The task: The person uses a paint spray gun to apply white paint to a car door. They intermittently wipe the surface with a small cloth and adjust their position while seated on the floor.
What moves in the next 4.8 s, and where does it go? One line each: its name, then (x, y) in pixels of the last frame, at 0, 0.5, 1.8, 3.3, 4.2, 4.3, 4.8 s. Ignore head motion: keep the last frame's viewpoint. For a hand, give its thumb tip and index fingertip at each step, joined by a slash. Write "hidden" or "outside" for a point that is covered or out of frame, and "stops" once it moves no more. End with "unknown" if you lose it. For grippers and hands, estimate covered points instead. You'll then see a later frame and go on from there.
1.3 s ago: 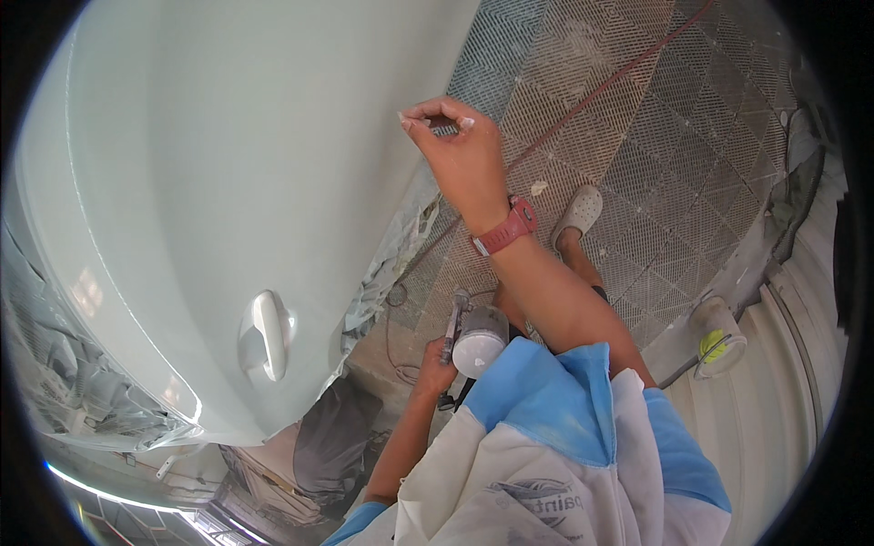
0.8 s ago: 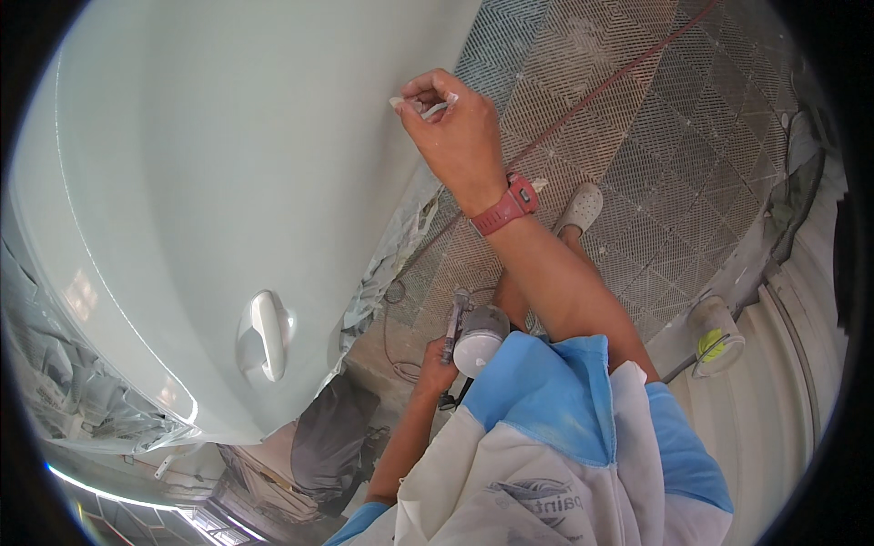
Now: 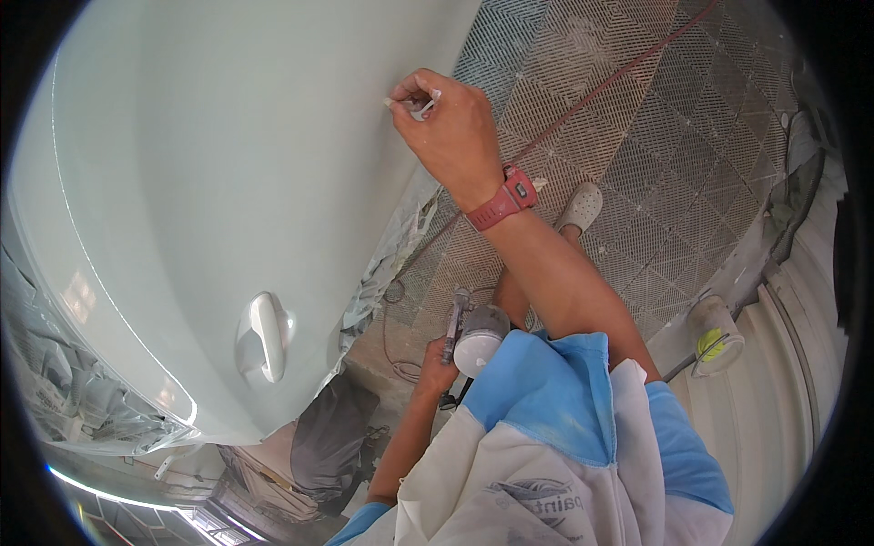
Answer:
paint spray gun with cup: (471, 340) (472, 340) (472, 340) (493, 379) stops
small white cloth: (415, 105) (426, 109) (486, 155) (399, 100) (373, 87) stops
left hand: (468, 350)/(470, 342) (465, 351)/(466, 342) (461, 351)/(464, 343) (483, 397)/(483, 389) stops
right hand: (395, 104)/(402, 95) (404, 105)/(411, 98) (466, 157)/(473, 146) (371, 115)/(385, 101) (360, 103)/(371, 87) stops

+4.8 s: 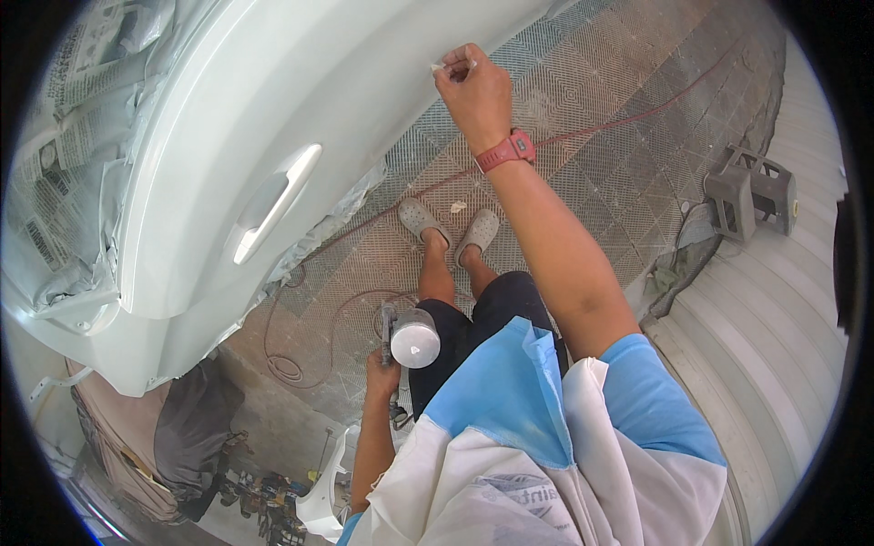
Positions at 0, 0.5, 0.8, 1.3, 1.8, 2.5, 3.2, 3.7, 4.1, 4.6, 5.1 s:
paint spray gun with cup: (407, 337) (409, 338) (409, 337) (410, 336) (409, 336) (395, 339) (335, 392) (284, 416) (444, 417) (569, 359) (581, 337)
small white cloth: (452, 67) (454, 67) (452, 67) (454, 68) (459, 68) hidden (132, 166) hidden hidden hidden hidden
left hand: (397, 353)/(397, 348) (396, 353)/(399, 350) (396, 353)/(399, 350) (397, 352)/(399, 349) (396, 354)/(397, 351) (394, 363)/(400, 364) (346, 409)/(362, 408) (259, 446)/(295, 404) (260, 427)/(264, 371) (31, 346)/(46, 282) (31, 345)/(54, 279)

